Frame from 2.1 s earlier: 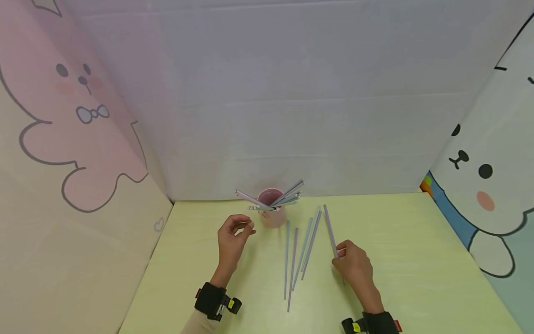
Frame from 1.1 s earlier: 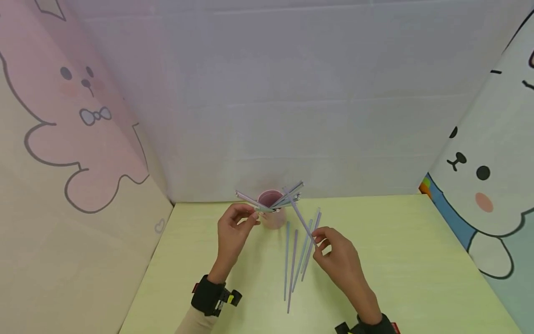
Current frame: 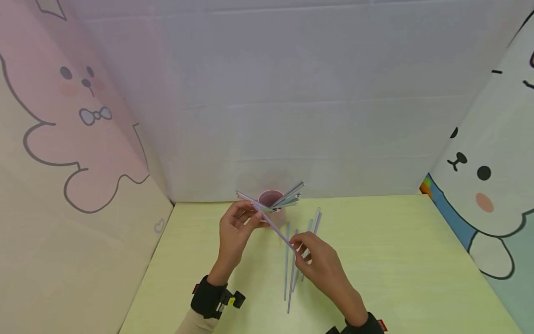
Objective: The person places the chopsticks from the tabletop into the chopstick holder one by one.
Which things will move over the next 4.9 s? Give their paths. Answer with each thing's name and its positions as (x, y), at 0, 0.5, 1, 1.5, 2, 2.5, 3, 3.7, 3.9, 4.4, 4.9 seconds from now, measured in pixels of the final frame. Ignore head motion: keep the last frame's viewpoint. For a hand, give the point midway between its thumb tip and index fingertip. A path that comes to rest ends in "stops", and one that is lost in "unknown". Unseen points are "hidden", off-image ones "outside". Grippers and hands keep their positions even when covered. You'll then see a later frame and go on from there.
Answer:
purple chopstick: (275, 226) (272, 224) (249, 206) (235, 198) (232, 196) (239, 200) (247, 203) (251, 204) (249, 203) (250, 202) (256, 203)
purple chopstick: (312, 244) (312, 244) (312, 244) (312, 244) (311, 246) (315, 246) (323, 238) (329, 240) stops
left hand: (258, 212) (251, 207) (228, 197) (204, 192) (203, 190) (214, 196) (225, 200) (231, 204) (228, 202) (227, 198) (236, 202)
right hand: (293, 249) (300, 245) (319, 242) (314, 254) (310, 256) (313, 255) (328, 257) (335, 259) stops

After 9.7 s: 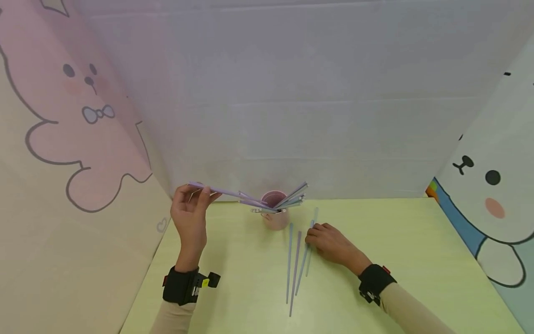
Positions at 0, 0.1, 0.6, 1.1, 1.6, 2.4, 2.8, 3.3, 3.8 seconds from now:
purple chopstick: (232, 195) (233, 195) (234, 196) (242, 199) (254, 203) hidden hidden hidden hidden
pale green chopstick: (311, 242) (311, 243) (315, 243) (321, 239) (326, 235) (328, 232) (322, 215) (307, 211) (274, 219)
left hand: (205, 190) (205, 190) (210, 191) (222, 192) (235, 196) (233, 203) (245, 207) (268, 213) (267, 212)
right hand: (309, 243) (309, 243) (311, 248) (321, 243) (333, 247) (339, 252) (333, 240) (320, 238) (295, 245)

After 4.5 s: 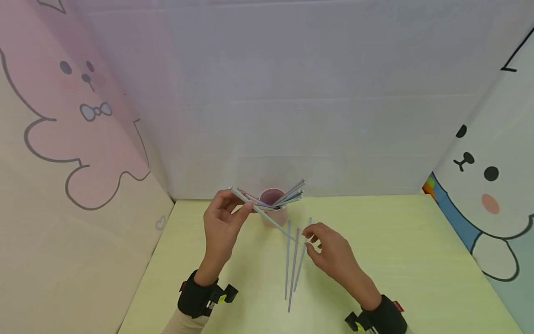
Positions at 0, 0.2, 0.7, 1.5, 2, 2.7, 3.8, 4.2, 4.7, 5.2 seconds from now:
pale green chopstick: (264, 215) (255, 204) (240, 192) (240, 193) (244, 195) (249, 203) stops
blue chopstick: (303, 254) (303, 254) (303, 254) (312, 246) (321, 243) (326, 243) (318, 245) (307, 245) (288, 243) (282, 242)
left hand: (247, 201) (241, 195) (222, 183) (222, 186) (228, 191) (240, 199) (240, 219) (244, 224) (260, 227) (260, 222)
right hand: (304, 240) (309, 238) (308, 245) (312, 250) (326, 250) (333, 251) (322, 251) (314, 251) (294, 247) (284, 245)

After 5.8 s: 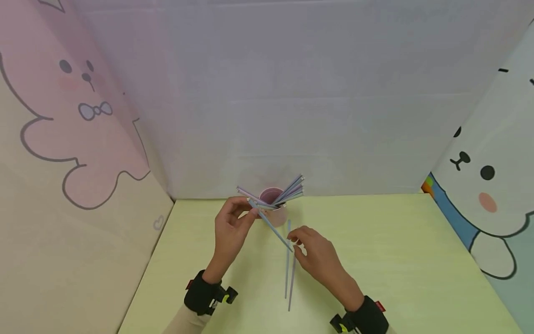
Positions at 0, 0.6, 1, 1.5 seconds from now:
blue chopstick: (271, 226) (242, 192) (238, 188) (245, 186)
left hand: (253, 208) (222, 181) (216, 175) (225, 175)
right hand: (290, 244) (304, 243) (306, 246) (298, 246)

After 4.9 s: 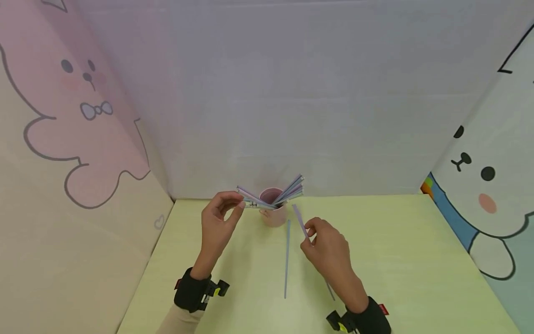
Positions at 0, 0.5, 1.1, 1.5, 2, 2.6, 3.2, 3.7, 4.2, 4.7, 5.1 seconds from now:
purple chopstick: (315, 252) (296, 247) (285, 242) (264, 222) (239, 202) (232, 190) (241, 195) (250, 199) stops
blue chopstick: (287, 259) (287, 259) (287, 259) (287, 259) (287, 259) (287, 259) (290, 258) (301, 254) (306, 254) (315, 256) (316, 256)
left hand: (241, 201) (264, 213) (266, 215) (246, 203) (221, 189) (204, 178) (219, 186) (232, 193) (234, 195) (230, 198) (230, 199)
right hand: (306, 234) (290, 233) (279, 233) (291, 231) (298, 236) (290, 245) (290, 250) (301, 250) (306, 252) (315, 254) (315, 250)

